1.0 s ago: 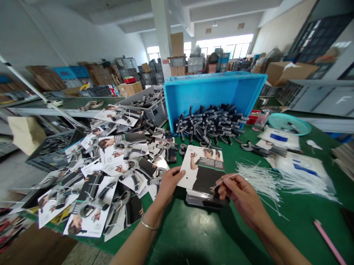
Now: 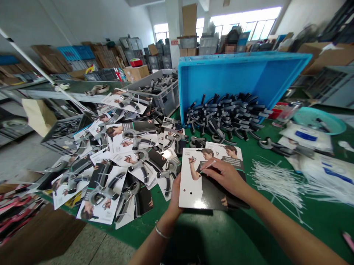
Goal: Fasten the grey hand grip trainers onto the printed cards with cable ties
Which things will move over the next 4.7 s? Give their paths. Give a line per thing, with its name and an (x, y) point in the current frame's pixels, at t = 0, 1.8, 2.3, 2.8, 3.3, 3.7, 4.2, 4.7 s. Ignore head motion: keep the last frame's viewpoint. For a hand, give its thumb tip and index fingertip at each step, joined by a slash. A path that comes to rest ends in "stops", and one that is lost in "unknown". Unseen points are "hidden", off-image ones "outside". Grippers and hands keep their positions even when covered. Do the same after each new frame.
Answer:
printed packaging card: (204, 179) (204, 172) (204, 172) (207, 170) (207, 173) (217, 171) (206, 180) (202, 182)
white cable tie: hidden hidden hidden hidden hidden (280, 194) (219, 148) (209, 152)
left hand: (191, 173)/(194, 173) (193, 157)/(191, 156) unknown
right hand: (205, 169)/(203, 171) (210, 174)/(203, 170) (212, 173)/(205, 169) (210, 170)/(208, 171) (279, 194)/(278, 193) (282, 196)/(283, 200) (213, 150)/(211, 152) (204, 154)/(202, 154)

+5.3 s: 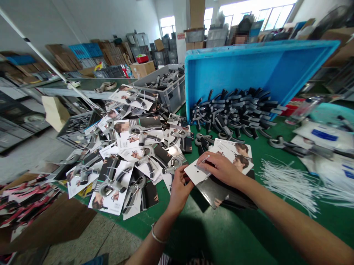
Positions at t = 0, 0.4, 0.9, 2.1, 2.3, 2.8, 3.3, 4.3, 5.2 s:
printed packaging card: (207, 181) (207, 181) (207, 181) (209, 183) (209, 181) (223, 169) (235, 175) (237, 183) (232, 182)
grey hand grip trainer: (293, 147) (293, 147) (293, 147) (293, 147) (293, 147) (293, 147) (280, 155) (241, 178) (236, 178)
white cable tie: hidden hidden hidden hidden hidden (226, 179) (239, 185) hidden hidden
white cable tie: (204, 161) (201, 163) (198, 166) (198, 170) (199, 167) (222, 185) (237, 192) hidden hidden
left hand: (196, 177)/(190, 166) (194, 172)/(187, 164) (198, 193)/(201, 192) (199, 177)/(192, 166) (184, 164)/(185, 161) (208, 172)/(203, 164) (211, 175)/(205, 167) (225, 173)/(226, 166) (235, 174)/(240, 161)
right hand: (200, 164)/(198, 166) (198, 163)/(197, 164) (200, 163)/(199, 164) (198, 172)/(197, 170) (201, 166)/(200, 168) (284, 147)/(278, 146) unknown

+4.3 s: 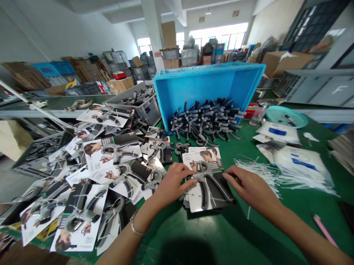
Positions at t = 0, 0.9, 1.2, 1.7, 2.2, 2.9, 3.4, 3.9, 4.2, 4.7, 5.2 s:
printed packaging card: (207, 186) (203, 186) (202, 184) (203, 187) (203, 186) (205, 187) (205, 187) (205, 188) (206, 188) (206, 184) (200, 174)
grey hand grip trainer: (209, 181) (205, 182) (203, 180) (204, 182) (204, 181) (205, 180) (205, 180) (205, 180) (206, 179) (205, 176) (203, 176)
left hand: (195, 178)/(197, 172) (204, 178)/(207, 165) (201, 178)/(208, 163) (202, 176)/(205, 169) (202, 172)/(205, 170) (203, 172)/(205, 170) (203, 172)/(206, 171) (204, 173)/(207, 172) (205, 173)/(208, 174) (207, 172)/(208, 176) (216, 197)/(215, 197)
right hand: (223, 179)/(224, 181) (220, 203)/(208, 191) (217, 206)/(202, 193) (212, 191)/(206, 187) (210, 179)/(206, 179) (210, 178)/(209, 183) (209, 182)/(210, 187) (208, 180)/(209, 184) (208, 177)/(207, 182) (209, 172)/(207, 170) (207, 172)/(206, 172)

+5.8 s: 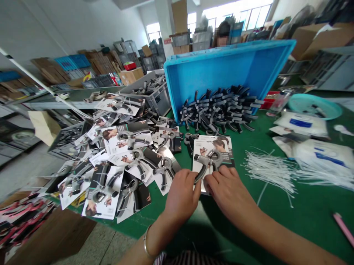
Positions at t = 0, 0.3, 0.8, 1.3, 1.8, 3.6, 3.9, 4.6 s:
printed packaging card: (213, 163) (210, 166) (208, 167) (211, 166) (210, 166) hidden hidden (132, 146)
printed packaging card: (212, 143) (212, 143) (212, 143) (212, 143) (212, 143) (212, 143) (212, 143) (213, 159)
grey hand grip trainer: (211, 165) (209, 164) (209, 166) (211, 164) (211, 165) hidden hidden (138, 148)
left hand: (199, 180)/(200, 175) (201, 183)/(202, 178) (197, 176)/(201, 174) (204, 177)/(207, 175) (202, 176)/(205, 175) unknown
right hand: (208, 184)/(209, 186) (207, 181)/(206, 183) (214, 175)/(212, 175) (213, 178)/(215, 182) (213, 177)/(215, 181) (285, 199)/(280, 196) (283, 195)/(279, 195) (261, 192)/(258, 195)

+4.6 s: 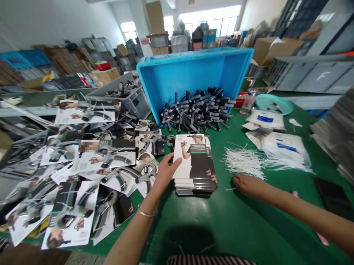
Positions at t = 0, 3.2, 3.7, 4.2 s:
printed packaging card: (192, 159) (177, 171) (176, 169) (171, 168)
white cable tie: (232, 189) (169, 160) (168, 161) (166, 160)
right hand: (238, 184)/(237, 187) (169, 160)/(169, 162) (171, 157)/(167, 161) (169, 160)/(169, 162)

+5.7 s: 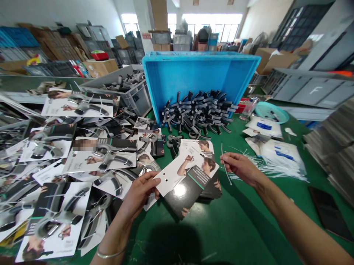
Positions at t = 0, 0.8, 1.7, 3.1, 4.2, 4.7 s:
printed packaging card: (186, 180) (185, 184) (187, 187) (191, 184) stops
white cable tie: (225, 164) (180, 166) hidden (176, 174) (178, 173) (178, 168)
left hand: (161, 179)/(163, 177) (152, 164)/(156, 159) (170, 175)/(172, 175) (168, 181)/(168, 176) (170, 179)/(174, 174) (174, 179)/(176, 169)
right hand: (223, 158)/(221, 160) (182, 168)/(183, 167) (174, 165)/(173, 167) (173, 169)/(172, 170) (175, 164)/(171, 166) (181, 165)/(174, 168)

